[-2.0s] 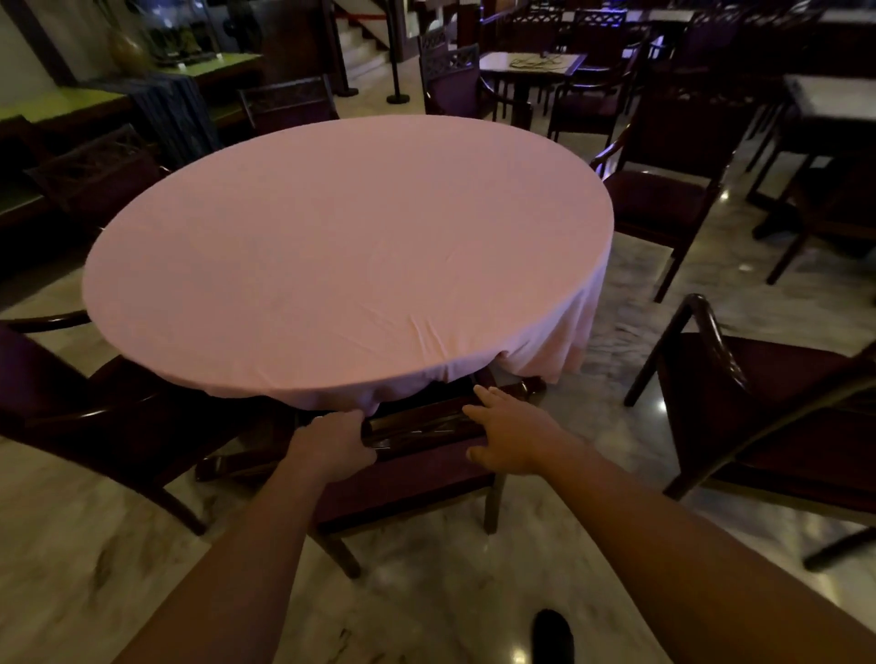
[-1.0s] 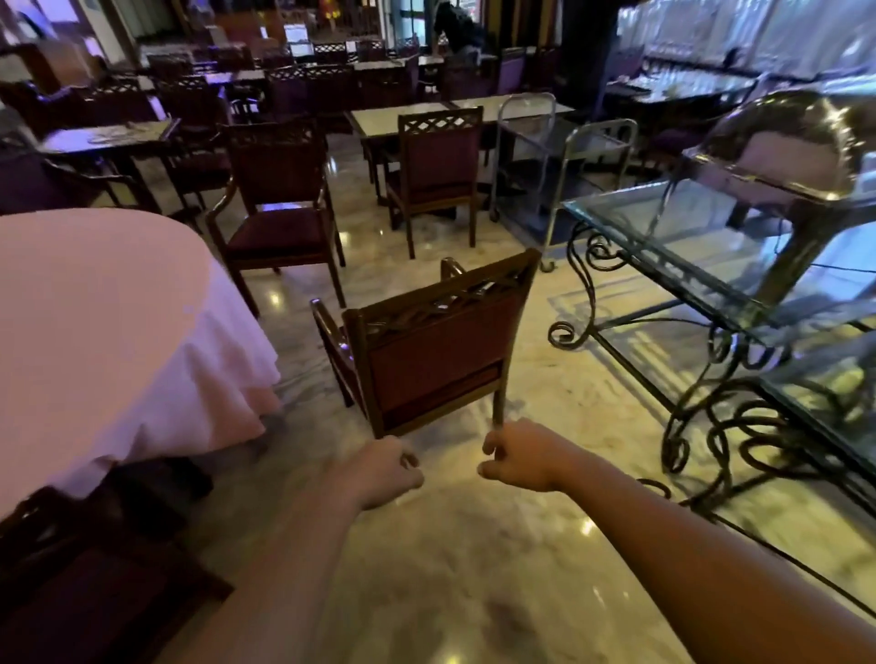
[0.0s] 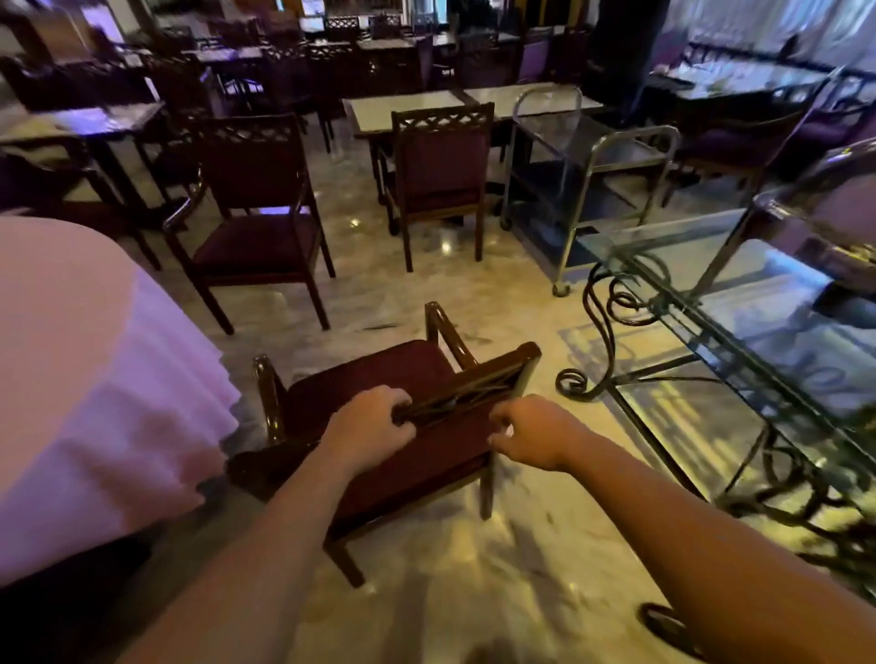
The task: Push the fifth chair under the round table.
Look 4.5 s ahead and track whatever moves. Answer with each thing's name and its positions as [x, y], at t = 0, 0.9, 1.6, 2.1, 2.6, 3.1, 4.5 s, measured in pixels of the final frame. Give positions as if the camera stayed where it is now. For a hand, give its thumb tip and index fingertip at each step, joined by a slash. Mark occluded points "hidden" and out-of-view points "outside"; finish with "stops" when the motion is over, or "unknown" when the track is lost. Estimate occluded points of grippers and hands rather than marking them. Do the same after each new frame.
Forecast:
wooden armchair with maroon upholstery: [390, 424] [403, 392] [371, 457] [385, 404] [390, 339] [368, 297] [270, 270]
left hand: [413, 424]/[413, 405] [341, 442]/[343, 436] [398, 507]/[360, 509] [413, 432]/[386, 453] [421, 358]/[398, 383] [403, 312]/[388, 327] [289, 280]/[283, 297]
right hand: [488, 438]/[493, 428] [458, 400]/[462, 388] [463, 419]/[467, 406] [461, 365]/[461, 353] [438, 311]/[434, 304] [409, 271]/[405, 264] [290, 249]/[286, 249]

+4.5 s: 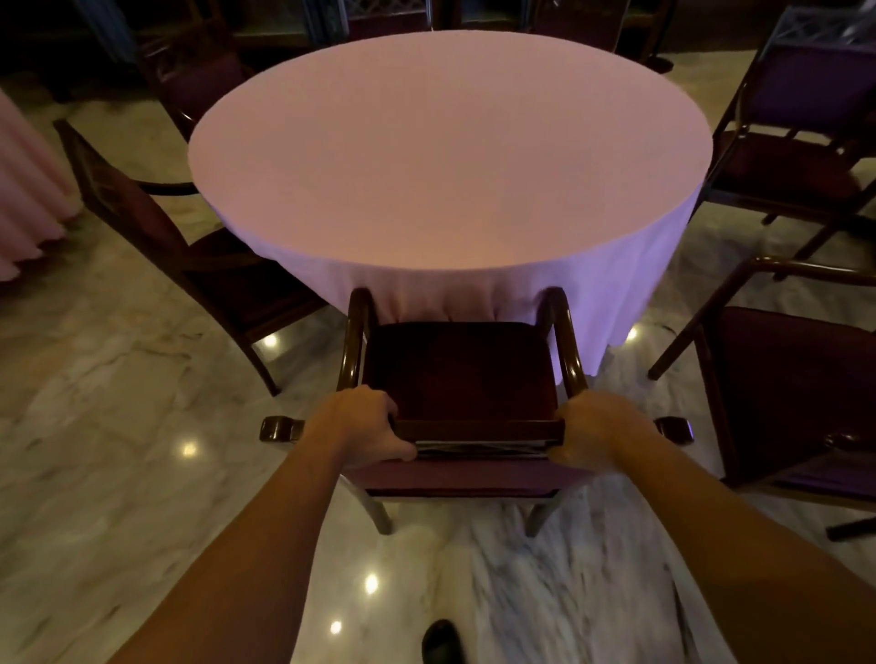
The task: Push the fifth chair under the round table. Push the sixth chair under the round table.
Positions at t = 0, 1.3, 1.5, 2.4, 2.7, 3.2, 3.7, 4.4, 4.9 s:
wooden armchair with maroon upholstery: [463, 411] [468, 362] [463, 362] [451, 364] [449, 360] [449, 358] [450, 360] [436, 349] [516, 348]
left hand: [419, 445]/[391, 437] [432, 326]/[408, 319] [423, 328]/[405, 321] [388, 337]/[379, 331] [384, 330]/[374, 325] [389, 326]/[380, 323] [395, 329]/[391, 321] [609, 329]/[587, 328] outside
right hand: [548, 446]/[563, 438] [540, 326]/[555, 315] [530, 327]/[555, 318] [525, 336]/[532, 324] [517, 331]/[524, 318] [524, 326]/[531, 312] [526, 330]/[533, 314] [692, 379]/[692, 377] outside

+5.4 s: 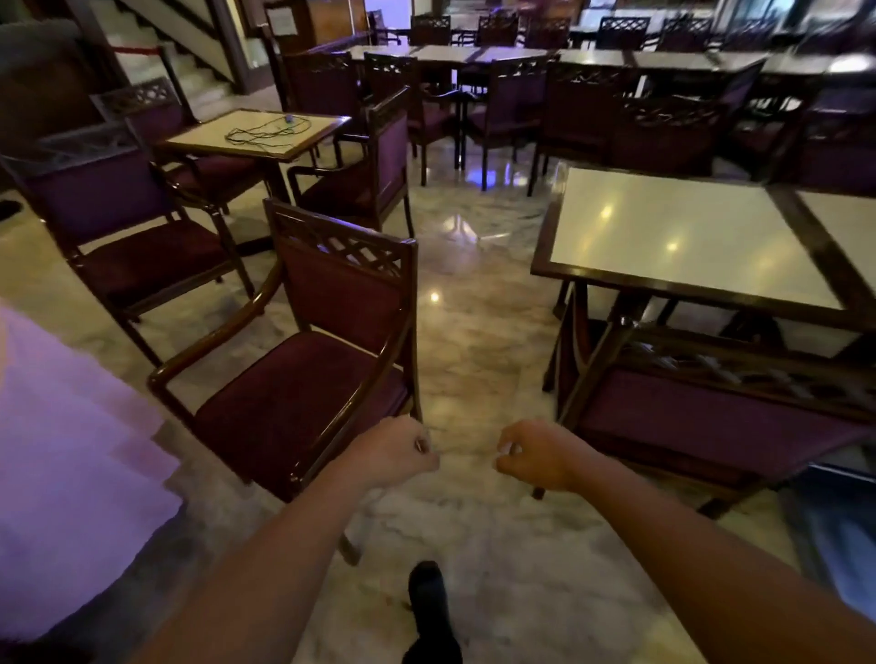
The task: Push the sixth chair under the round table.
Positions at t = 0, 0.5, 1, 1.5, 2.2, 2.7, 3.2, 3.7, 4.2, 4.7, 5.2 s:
wooden armchair with maroon upholstery: [308, 370] [308, 370] [308, 370] [302, 356] [315, 389] [313, 392] [306, 392] [319, 391] [313, 400] [280, 406] [230, 413]
left hand: [443, 463]/[429, 468] [450, 305]/[443, 306] [432, 223]/[424, 228] [365, 214]/[356, 225] [358, 228]/[349, 248] [357, 238]/[346, 245] [353, 242]/[351, 254] [373, 261]/[363, 276] [369, 287]/[359, 305] [323, 302]/[313, 320] [258, 299]/[247, 322]
right hand: [493, 460]/[498, 453] [492, 318]/[499, 319] [470, 233]/[473, 238] [379, 205]/[376, 208] [333, 223]/[307, 225] [323, 228]/[312, 234] [314, 225]/[312, 232] [345, 231]/[339, 239] [355, 252]/[343, 255] [321, 263]/[310, 264] [256, 265]/[247, 266]

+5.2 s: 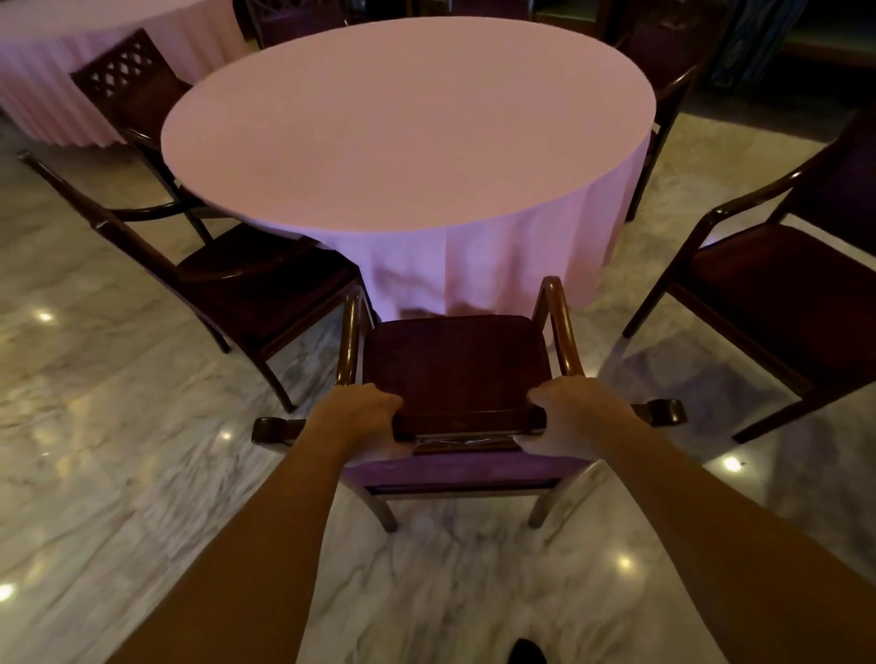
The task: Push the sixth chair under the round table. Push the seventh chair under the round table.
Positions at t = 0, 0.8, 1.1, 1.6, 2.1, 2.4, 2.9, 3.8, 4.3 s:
wooden armchair with maroon upholstery: [458, 408] [473, 298] [464, 272] [461, 255] [465, 261] [464, 258] [470, 265] [474, 267] [446, 342]
left hand: [420, 438]/[392, 423] [444, 321]/[416, 322] [439, 291]/[414, 290] [444, 273]/[414, 268] [445, 275]/[403, 276] [432, 272]/[391, 270] [437, 279]/[396, 278] [430, 277]/[413, 277] [553, 235]/[544, 223]
right hand: [510, 435]/[533, 420] [517, 310]/[534, 304] [508, 282]/[523, 274] [511, 264]/[526, 253] [527, 256]/[552, 250] [515, 256]/[535, 250] [525, 263]/[546, 257] [548, 260]/[548, 251] [666, 239]/[665, 231]

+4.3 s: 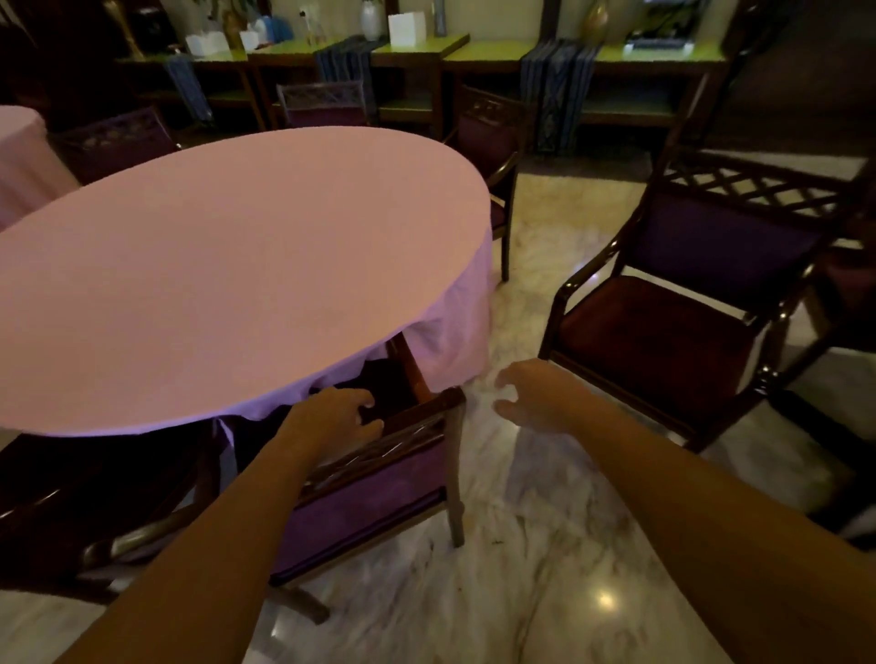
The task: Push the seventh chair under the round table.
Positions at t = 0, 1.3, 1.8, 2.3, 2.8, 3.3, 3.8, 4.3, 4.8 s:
wooden armchair with maroon upholstery: [684, 312] [684, 312] [684, 312] [684, 312] [684, 312] [665, 286] [661, 299] [643, 301] [618, 307]
left hand: [379, 420]/[371, 399] outside/[870, 334] outside outside/[874, 237] [835, 181]/[811, 199] [816, 157]/[769, 188] [789, 181]/[758, 192] [787, 198]/[770, 202] [773, 230]/[749, 232]
right hand: [495, 401]/[495, 383] outside outside outside [852, 163]/[837, 165] [761, 170]/[736, 161] [749, 176]/[732, 178] [746, 183]/[731, 185] [754, 207]/[734, 202]

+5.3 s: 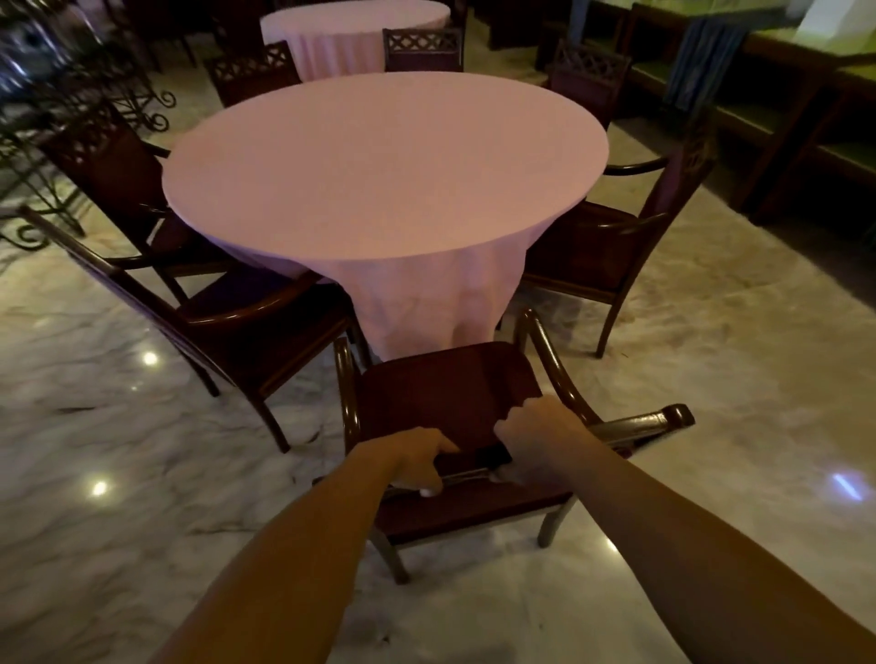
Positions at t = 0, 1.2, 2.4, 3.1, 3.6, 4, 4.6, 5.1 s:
wooden armchair with maroon upholstery: [452, 431] [467, 385] [457, 335] [456, 332] [454, 332] [453, 335] stops
left hand: [430, 488]/[461, 458] [472, 376]/[451, 376] [461, 287]/[445, 284] [444, 282]/[426, 282] [435, 283]/[417, 282] [434, 289]/[414, 287] [433, 298]/[415, 294] [432, 299]/[422, 294]
right hand: [489, 474]/[511, 440] [562, 359]/[579, 349] [534, 267]/[545, 266] [530, 260]/[546, 253] [526, 260]/[548, 252] [525, 266]/[545, 259] [530, 271]/[551, 265] [540, 274]/[547, 269]

